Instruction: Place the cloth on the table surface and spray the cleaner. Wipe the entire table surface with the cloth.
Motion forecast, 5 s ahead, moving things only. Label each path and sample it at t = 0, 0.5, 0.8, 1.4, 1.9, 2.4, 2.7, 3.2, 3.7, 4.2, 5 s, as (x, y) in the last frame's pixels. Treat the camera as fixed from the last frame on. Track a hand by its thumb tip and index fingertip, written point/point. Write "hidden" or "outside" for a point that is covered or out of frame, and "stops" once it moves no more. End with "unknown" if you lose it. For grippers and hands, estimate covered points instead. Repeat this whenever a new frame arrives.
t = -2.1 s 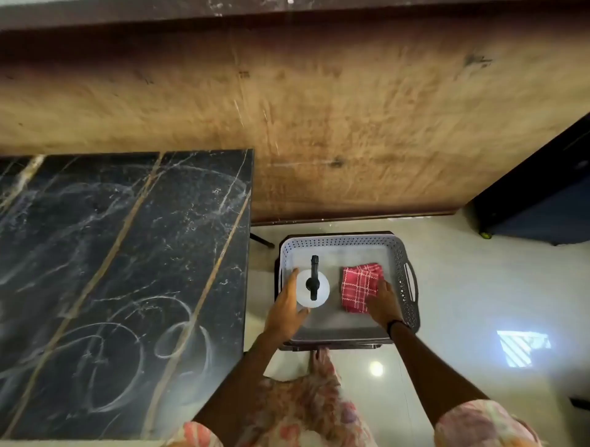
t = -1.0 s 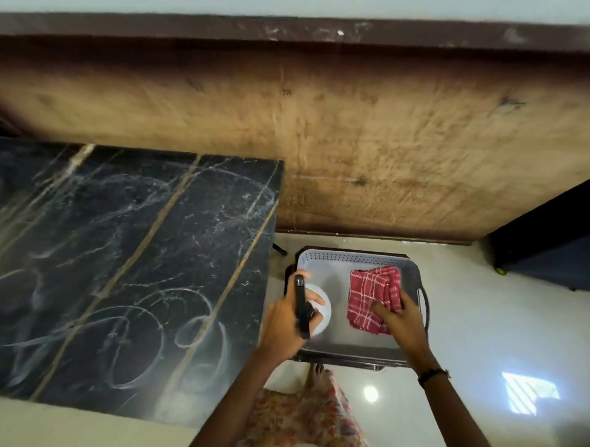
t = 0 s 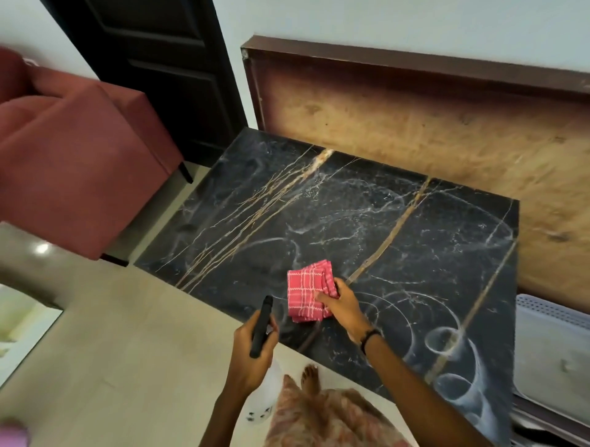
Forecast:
white spray bottle with black trigger: (265, 371) (283, 344) (289, 353) (246, 341) (248, 317) (236, 315) (233, 318) (253, 316) (246, 292) (230, 307) (171, 305)
red checkered cloth: (311, 292) (317, 292) (317, 292) (317, 292) (317, 292) (317, 292) (317, 292) (317, 292) (317, 292) (315, 292) (263, 273)
left hand: (275, 330)/(279, 326) (294, 293)/(297, 288) (300, 308)/(299, 307) (290, 329)/(290, 325) (296, 316)/(295, 305) (286, 306)/(283, 299) (284, 315)/(281, 309) (299, 324)/(298, 315) (291, 293)/(290, 289) (279, 308)/(283, 302) (190, 272)/(192, 266)
right hand: (315, 296)/(319, 282) (273, 384)/(278, 318) (279, 387)/(284, 325) (331, 314)/(331, 301) (334, 315)/(335, 288) (334, 315)/(336, 288) (333, 315)/(336, 289) (335, 315)/(336, 289) (333, 311)/(336, 288) (320, 297)/(338, 279) (259, 269)/(261, 264)

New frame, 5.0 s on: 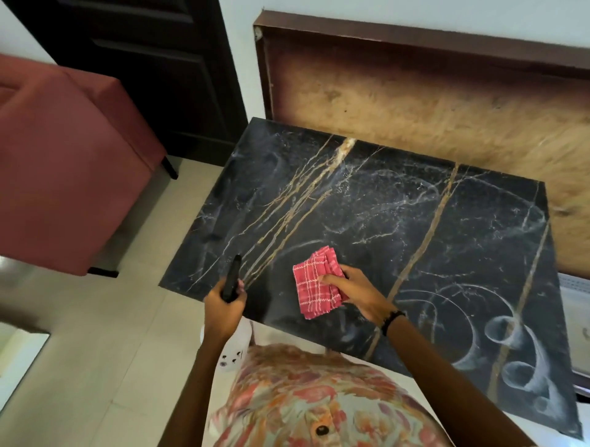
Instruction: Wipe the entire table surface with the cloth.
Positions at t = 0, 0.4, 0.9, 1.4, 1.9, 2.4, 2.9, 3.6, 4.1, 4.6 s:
white spray bottle with black trigger: (234, 334) (139, 314) (117, 301) (92, 303) (95, 299) (108, 295) (106, 290) (122, 276) (130, 262) (166, 238)
red checkered cloth: (318, 282) (207, 249) (196, 278) (207, 253) (214, 253) (220, 268) (195, 283) (184, 282) (222, 222) (249, 211)
left hand: (245, 292)/(247, 286) (150, 279)/(149, 268) (129, 272)/(130, 258) (116, 277)/(104, 245) (116, 275)/(105, 246) (124, 270)/(122, 251) (125, 265)/(119, 242) (135, 251)/(136, 230) (142, 241)/(142, 221) (179, 218)/(182, 205)
right hand: (321, 280)/(318, 273) (218, 258)/(219, 245) (192, 292)/(199, 272) (189, 272)/(200, 253) (197, 271)/(208, 252) (210, 291)/(212, 269) (181, 309)/(184, 287) (171, 310)/(171, 289) (201, 239)/(211, 224) (236, 229)/(237, 216)

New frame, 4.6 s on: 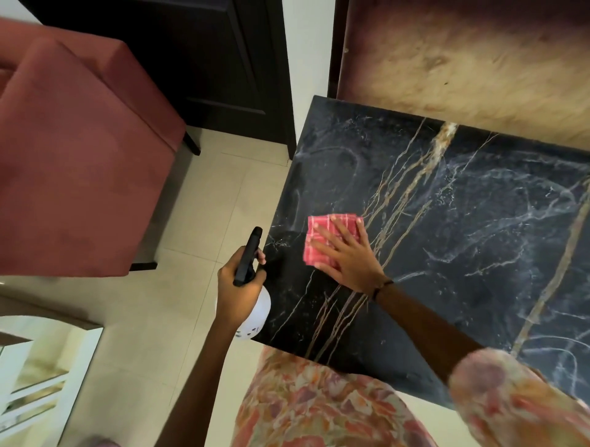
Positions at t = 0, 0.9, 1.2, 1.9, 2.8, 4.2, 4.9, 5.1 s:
white spray bottle with black trigger: (254, 304) (260, 253) (268, 238) (281, 210) (276, 202) (336, 211) (358, 220) (362, 225)
red checkered cloth: (332, 240) (299, 212) (359, 189) (358, 144) (331, 119) (385, 121) (402, 147) (452, 159)
left hand: (261, 272)/(265, 259) (273, 222)/(275, 216) (280, 208)/(283, 199) (293, 183)/(298, 169) (289, 176)/(293, 159) (342, 185)/(350, 169) (362, 194)/(374, 176) (368, 199)/(378, 182)
right hand: (317, 264)/(313, 241) (287, 237)/(283, 219) (343, 207)/(341, 188) (339, 159)/(341, 142) (310, 132)/(314, 114) (362, 135)/(366, 118) (385, 166)/(382, 148) (434, 175)/(431, 158)

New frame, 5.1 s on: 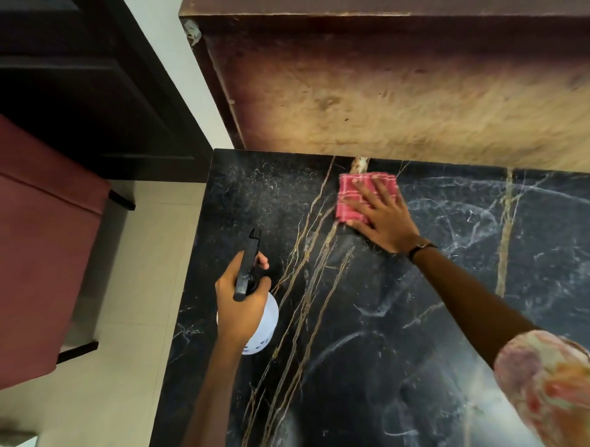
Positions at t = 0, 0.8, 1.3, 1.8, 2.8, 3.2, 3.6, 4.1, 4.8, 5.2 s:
white spray bottle with black trigger: (258, 313) (270, 360) (274, 385) (278, 408) outside outside outside outside outside outside
red checkered cloth: (366, 198) (361, 207) (371, 250) (329, 306) (310, 315) (356, 367) (300, 425) (265, 422) (308, 445) (400, 421)
left hand: (266, 275)/(267, 259) (277, 312)/(280, 299) (280, 334)/(284, 321) (279, 355)/(287, 344) (257, 433)/(261, 424) outside outside outside outside outside
right hand: (350, 220)/(347, 198) (338, 226)/(337, 205) (357, 275)/(348, 248) (324, 338)/(309, 312) (289, 347)/(286, 316) (344, 401)/(333, 365) outside/(280, 434) outside/(245, 433) outside outside/(370, 410)

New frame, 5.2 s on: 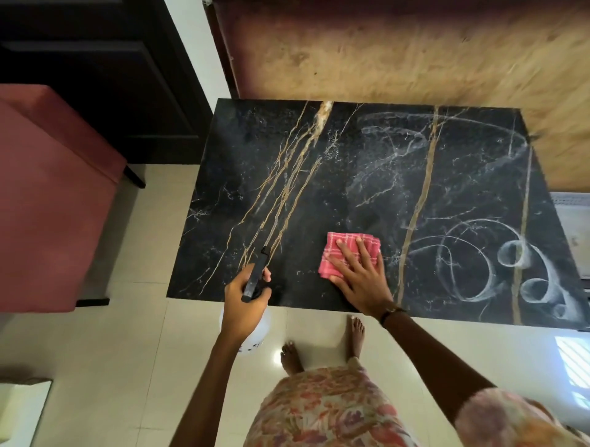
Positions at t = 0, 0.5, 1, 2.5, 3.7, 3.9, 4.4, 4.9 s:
white spray bottle with black trigger: (255, 319) (304, 305) (332, 290) (336, 206) (337, 147) (333, 145) (324, 148) (341, 148)
red checkered cloth: (349, 256) (405, 272) (424, 284) (380, 165) (380, 114) (357, 127) (354, 105) (414, 110)
left hand: (266, 288)/(271, 277) (307, 275)/(313, 264) (337, 259)/(341, 250) (343, 184)/(348, 175) (347, 126)/(352, 118) (343, 124)/(347, 117) (334, 127)/(338, 118) (350, 126)/(355, 117)
right hand: (333, 276)/(330, 257) (399, 291)/(388, 270) (425, 308)/(408, 289) (368, 182)/(363, 169) (367, 124)/(363, 117) (351, 142)/(343, 135) (342, 113)/(338, 108) (402, 122)/(400, 111)

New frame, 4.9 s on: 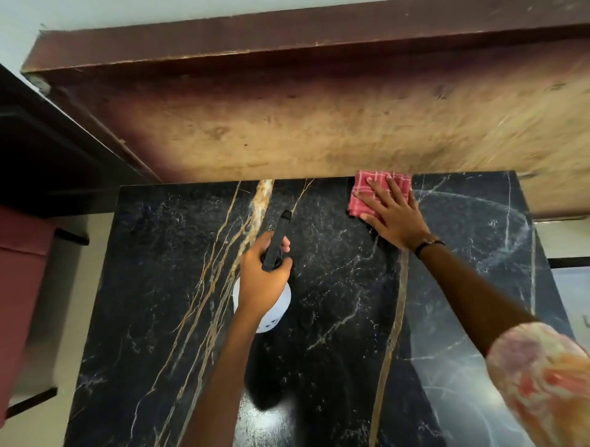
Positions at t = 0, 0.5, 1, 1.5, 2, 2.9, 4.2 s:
white spray bottle with black trigger: (272, 299) (337, 297) (366, 304) (390, 337) (400, 380) outside outside
red checkered cloth: (379, 194) (420, 208) (419, 236) (398, 266) (427, 262) (455, 388) outside
left hand: (285, 256)/(289, 247) (345, 255)/(351, 245) (373, 261)/(380, 252) (397, 291)/(402, 284) (401, 331)/(410, 324) (419, 410)/(429, 407) outside
right hand: (364, 213)/(361, 191) (409, 230)/(399, 209) (416, 261)/(401, 240) (393, 292)/(378, 268) (413, 288)/(403, 264) (457, 426)/(432, 397) outside

